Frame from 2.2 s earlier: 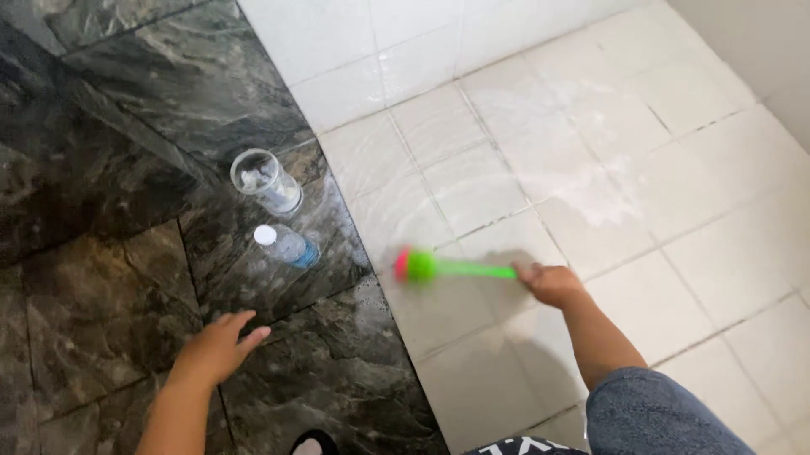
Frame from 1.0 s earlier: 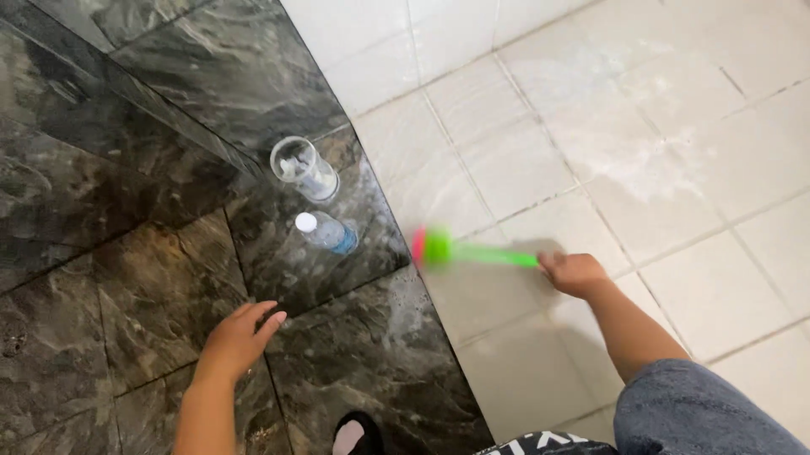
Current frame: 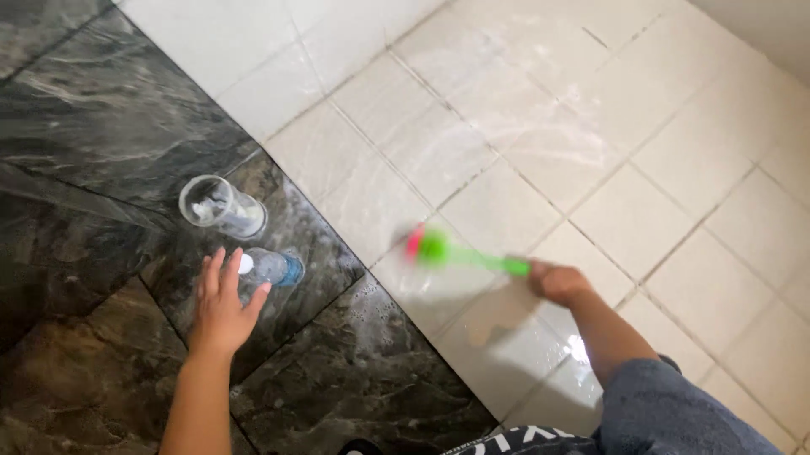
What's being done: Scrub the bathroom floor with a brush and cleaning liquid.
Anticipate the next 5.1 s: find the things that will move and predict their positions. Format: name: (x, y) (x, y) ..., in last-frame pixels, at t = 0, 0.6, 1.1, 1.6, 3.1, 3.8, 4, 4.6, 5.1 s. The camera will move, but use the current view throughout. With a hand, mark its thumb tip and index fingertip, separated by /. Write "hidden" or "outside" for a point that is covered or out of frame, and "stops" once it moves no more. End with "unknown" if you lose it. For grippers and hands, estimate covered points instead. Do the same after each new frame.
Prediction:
green scrub brush with pink tip: (461, 254) (597, 220) (520, 260) (485, 374) (477, 324) (517, 257) (540, 303) (562, 265) (561, 337)
left hand: (268, 289)/(238, 251) (294, 262)/(279, 250) (304, 271)/(274, 252) (350, 305)/(342, 276) (376, 329)/(359, 306) (386, 313)/(370, 291) (390, 315)/(374, 293) (391, 308)/(380, 281) (386, 325)/(374, 296)
right hand: (529, 276)/(539, 273) (572, 285)/(576, 296) (566, 329)/(574, 329) (573, 361)/(583, 362) (543, 291)/(544, 290) (588, 293)/(599, 300) (612, 319)/(608, 313) (611, 330)/(617, 333) (631, 323)/(646, 326)

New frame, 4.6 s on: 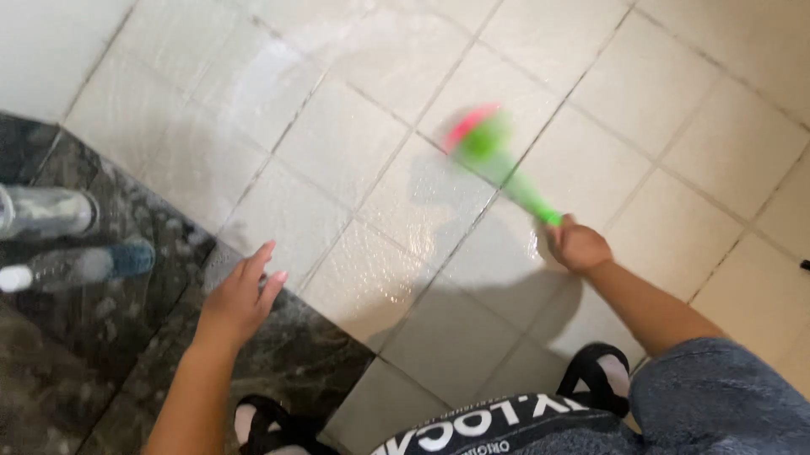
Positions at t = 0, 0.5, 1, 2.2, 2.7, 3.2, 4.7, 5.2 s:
green scrub brush with pink tip: (504, 167) (509, 247) (599, 109) (533, 149) (573, 83) (480, 98) (557, 136) (586, 154)
left hand: (282, 276)/(269, 245) (282, 296)/(268, 264) (289, 307)/(279, 269) (287, 309)/(272, 274) (274, 318)/(259, 283) (266, 317)/(254, 283) (270, 296)/(260, 254) (242, 273)/(236, 230)
right hand: (558, 233)/(568, 233) (580, 221)/(598, 220) (618, 188)/(631, 195) (583, 208)/(600, 202) (562, 169)/(576, 176) (517, 181)/(534, 180) (590, 211)/(600, 212) (575, 228)/(584, 240)

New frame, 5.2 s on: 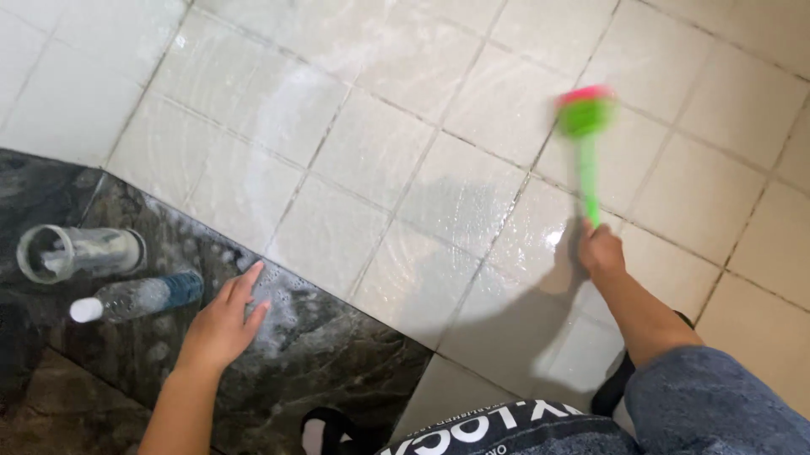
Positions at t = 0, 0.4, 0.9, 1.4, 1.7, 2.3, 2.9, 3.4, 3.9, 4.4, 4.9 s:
green scrub brush with pink tip: (586, 149) (585, 161) (477, 227) (486, 309) (534, 194) (520, 230) (618, 145) (568, 158) (515, 139) (423, 186) (430, 290)
left hand: (266, 306)/(257, 264) (269, 293)/(266, 253) (259, 295)/(255, 256) (267, 303)/(267, 267) (270, 296)/(269, 259) (265, 296)/(262, 259) (219, 318)/(217, 289) (194, 331)/(191, 298) (172, 334)/(172, 284) (176, 354)/(166, 321) (243, 334)/(248, 304)
right hand: (587, 223)/(598, 233) (579, 234)/(591, 248) (556, 262)/(568, 256) (554, 270)/(558, 256) (579, 257)/(595, 265) (582, 253)/(595, 255) (555, 217)/(564, 224) (530, 229)/(539, 236) (514, 213)/(523, 222) (493, 229)/(502, 230) (512, 279)/(520, 265)

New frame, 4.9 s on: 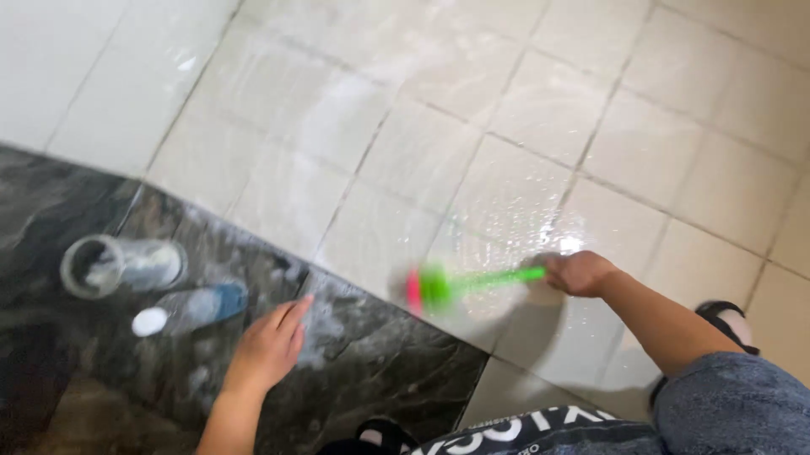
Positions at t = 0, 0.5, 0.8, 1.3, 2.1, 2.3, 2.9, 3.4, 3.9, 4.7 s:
green scrub brush with pink tip: (466, 283) (515, 288) (531, 156) (478, 251) (564, 17) (426, 205) (437, 157) (436, 87) (479, 61) (451, 123)
left hand: (300, 322)/(306, 291) (343, 213)/(347, 186) (318, 237)/(313, 214) (320, 231)/(305, 206) (322, 231)/(302, 213) (318, 230)/(297, 213) (322, 236)/(307, 223) (319, 235)/(307, 223) (320, 235)/(309, 223) (327, 230)/(320, 224)
right hand: (551, 268)/(556, 255) (586, 255)/(587, 245) (601, 204)/(609, 210) (554, 218)/(558, 206) (550, 102)/(557, 106) (513, 165)/(517, 160) (520, 149)/(509, 125) (497, 132)/(492, 117) (502, 141)/(500, 143) (522, 143)/(533, 145)

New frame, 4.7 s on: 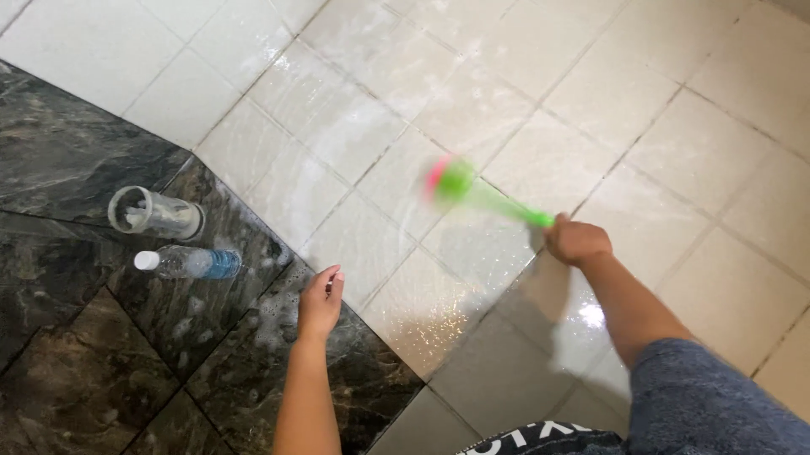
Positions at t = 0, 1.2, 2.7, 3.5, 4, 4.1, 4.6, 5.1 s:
green scrub brush with pink tip: (481, 196) (429, 215) (457, 257) (469, 172) (441, 167) (408, 183) (431, 164) (421, 199)
left hand: (342, 275)/(338, 267) (172, 262)/(169, 246) (316, 239)/(308, 206) (300, 228)/(299, 204) (303, 217)/(302, 198) (294, 223)/(295, 206) (271, 266)/(269, 243) (292, 271)/(287, 249)
right hand: (545, 230)/(557, 232) (494, 253)/(506, 246) (538, 277)/(545, 274) (498, 252)/(515, 236) (445, 241)/(454, 246) (442, 241)/(452, 246) (478, 231)/(485, 230) (494, 214)/(503, 211)

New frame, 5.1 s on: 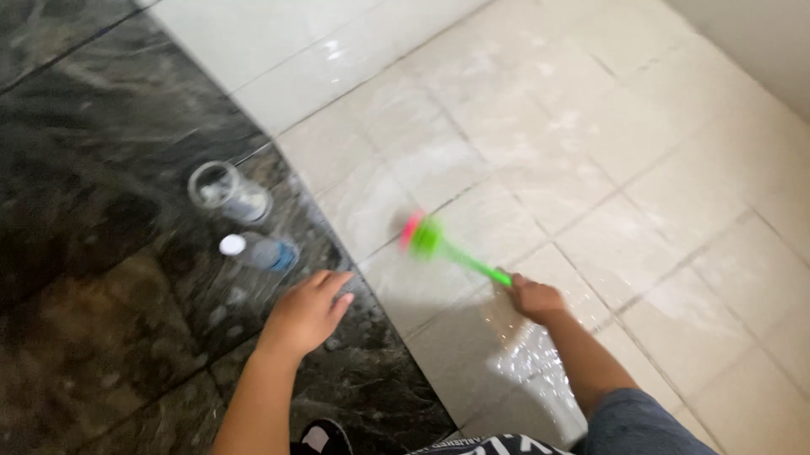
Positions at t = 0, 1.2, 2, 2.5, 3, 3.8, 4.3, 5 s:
green scrub brush with pink tip: (453, 253) (480, 262) (615, 221) (526, 223) (432, 227) (506, 204) (474, 223) (486, 219)
left hand: (345, 298)/(342, 275) (354, 331)/(351, 303) (363, 300)/(360, 273) (322, 270)/(324, 246) (135, 238)/(129, 212) (249, 250)/(243, 230) (253, 243)/(253, 237) (262, 243)/(262, 236)
right hand: (519, 288)/(526, 287) (553, 282)/(559, 280) (561, 272)/(562, 270) (505, 284)/(514, 274) (482, 283)/(484, 266) (494, 269)/(505, 262) (498, 292)/(504, 273) (508, 278)/(513, 277)

